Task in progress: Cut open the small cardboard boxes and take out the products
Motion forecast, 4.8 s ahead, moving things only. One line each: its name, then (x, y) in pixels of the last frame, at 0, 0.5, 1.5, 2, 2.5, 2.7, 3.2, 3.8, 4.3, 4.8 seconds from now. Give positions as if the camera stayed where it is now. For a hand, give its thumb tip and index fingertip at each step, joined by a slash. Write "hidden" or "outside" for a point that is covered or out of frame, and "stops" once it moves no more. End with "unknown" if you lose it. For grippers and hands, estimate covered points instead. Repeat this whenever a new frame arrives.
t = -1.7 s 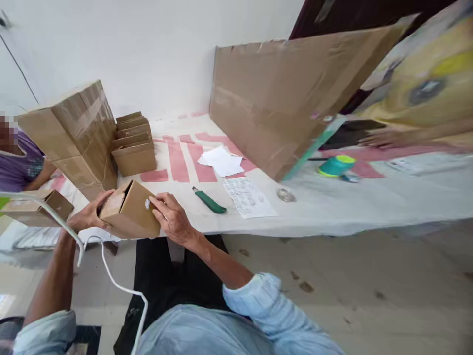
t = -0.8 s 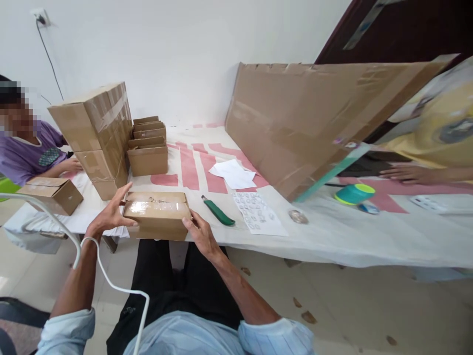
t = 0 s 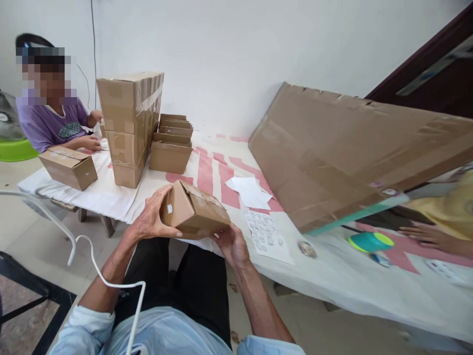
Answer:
small cardboard box: (194, 210) (198, 210) (213, 206) (175, 204) (175, 203) (175, 203) (175, 203) (179, 210) (184, 217) (185, 219)
green utility knife: (241, 218) (241, 218) (241, 218) (241, 218) (241, 218) (241, 218) (241, 218) (241, 218) (226, 213) (207, 202)
left hand: (183, 238)/(173, 186) (204, 236)/(199, 181) (208, 231)/(207, 181) (163, 211)/(154, 178) (158, 210)/(152, 184) (160, 209)/(154, 185) (158, 211)/(153, 183) (160, 217)/(149, 191) (162, 226)/(154, 199) (163, 228)/(159, 197)
right hand: (229, 222)/(215, 218) (195, 206)/(192, 208) (242, 186)/(243, 197) (303, 242)/(302, 248) (278, 239)/(271, 242) (275, 239)/(269, 244) (279, 245)/(270, 245) (250, 225)/(245, 223) (228, 220)/(226, 221) (209, 204)/(206, 205)

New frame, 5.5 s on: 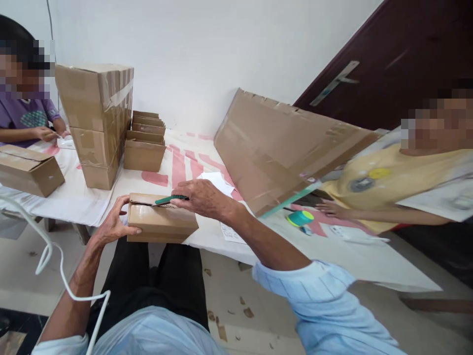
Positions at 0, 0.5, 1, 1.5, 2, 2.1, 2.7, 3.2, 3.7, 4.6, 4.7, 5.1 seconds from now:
small cardboard box: (161, 219) (148, 209) (149, 207) (150, 210) (149, 208) (149, 208) (152, 210) (158, 210) (159, 208) (163, 201) stops
green utility knife: (171, 199) (225, 197) (190, 207) (204, 220) (197, 213) (195, 212) (198, 221) stops
red snack packet: hidden hidden hidden (157, 210) (157, 210) (157, 210) (157, 210) (162, 200) (162, 189) (166, 135) (164, 142) (159, 154)
left hand: (140, 229)/(134, 198) (128, 224)/(124, 190) (131, 226)/(124, 185) (126, 225)/(123, 186) (128, 220)/(122, 185) (128, 219)/(123, 185) (127, 224)/(123, 187) (131, 220)/(127, 188) unknown
right hand: (169, 199)/(175, 202) (221, 201)/(217, 198) (177, 206)/(174, 197) (175, 234)/(173, 238) (196, 205)/(197, 203) (199, 217)/(201, 216) (165, 213)/(165, 211) (173, 192)/(170, 192) (176, 175)/(180, 177) (187, 149)/(179, 146) (181, 151)/(175, 151) (169, 159)/(169, 162)

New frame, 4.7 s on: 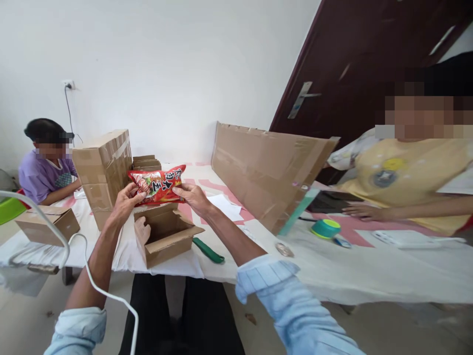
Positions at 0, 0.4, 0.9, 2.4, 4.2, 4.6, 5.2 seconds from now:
small cardboard box: (166, 235) (166, 235) (166, 235) (159, 205) (153, 181) (151, 185) (151, 185)
green utility knife: (208, 250) (208, 250) (208, 250) (208, 250) (205, 234) stops
left hand: (149, 193)/(145, 186) (150, 198)/(147, 192) (149, 186)/(145, 177) (140, 204)/(138, 205) (162, 194)/(159, 193) unknown
right hand: (172, 189)/(169, 188) (167, 196)/(169, 197) (172, 180)/(180, 181) (173, 197)/(171, 197) (205, 244)/(202, 237) (203, 242)/(201, 237) (200, 238)/(201, 236)

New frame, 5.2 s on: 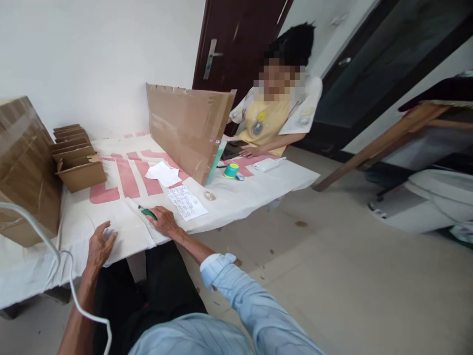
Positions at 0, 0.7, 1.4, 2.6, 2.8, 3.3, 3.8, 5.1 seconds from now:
green utility knife: (148, 212) (151, 226) (157, 230) (154, 217) stops
left hand: (113, 233)/(109, 225) (121, 256)/(122, 246) (124, 259)/(124, 252) (115, 243)/(116, 239) stops
right hand: (147, 216)/(147, 214) (152, 229)/(154, 226) (159, 231)/(162, 229) (199, 209)/(201, 211) (199, 211)/(199, 210) (193, 213)/(200, 213) (200, 211)/(203, 211) (199, 219)/(203, 217)

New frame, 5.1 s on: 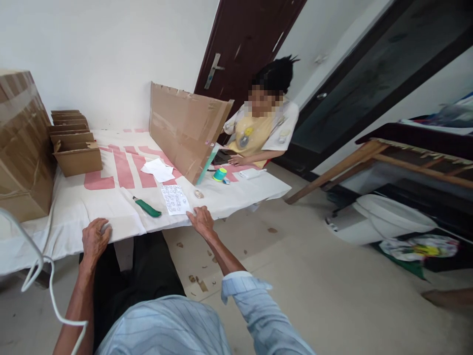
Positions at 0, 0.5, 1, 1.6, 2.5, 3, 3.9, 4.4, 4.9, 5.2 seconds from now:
white sheet with small labels: (175, 200) (175, 200) (177, 202) (180, 207) (185, 222) (178, 237) (176, 243) (172, 246) stops
left hand: (108, 227)/(109, 223) (108, 227)/(109, 223) (108, 227)/(109, 223) (108, 227)/(109, 223) (146, 232)/(143, 231) (166, 230)/(166, 239) (165, 237)/(162, 242) stops
right hand: (189, 213)/(192, 212) (188, 215)/(190, 214) (188, 221)/(187, 216) (189, 220)/(192, 223) (193, 234)/(194, 234) (189, 249)/(188, 250) (188, 252)/(185, 253) (186, 226)/(185, 226) (163, 218)/(165, 220) (163, 219)/(165, 221)

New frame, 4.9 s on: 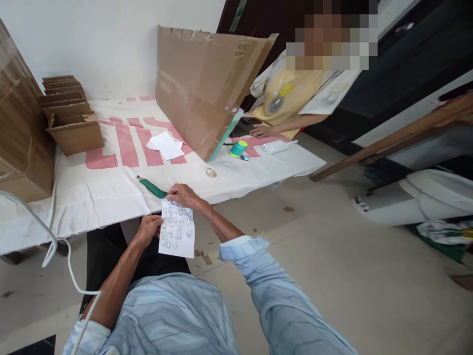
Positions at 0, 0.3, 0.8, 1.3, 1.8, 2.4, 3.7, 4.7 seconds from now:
white sheet with small labels: (177, 229) (178, 229) (178, 228) (178, 228) (178, 229) (176, 230) (118, 227) (80, 224)
left hand: (168, 220)/(167, 224) (169, 220)/(167, 224) (169, 219)/(167, 223) (168, 220)/(167, 223) (169, 220)/(167, 222) (168, 220)/(166, 224) (107, 223)/(108, 223) (66, 222)/(68, 224)
right hand: (167, 198)/(169, 200) (167, 199)/(169, 201) (168, 198)/(170, 200) (168, 202)/(167, 204) (167, 201)/(165, 206) (168, 199)/(165, 202) (124, 192)/(127, 195) (67, 195)/(68, 196)

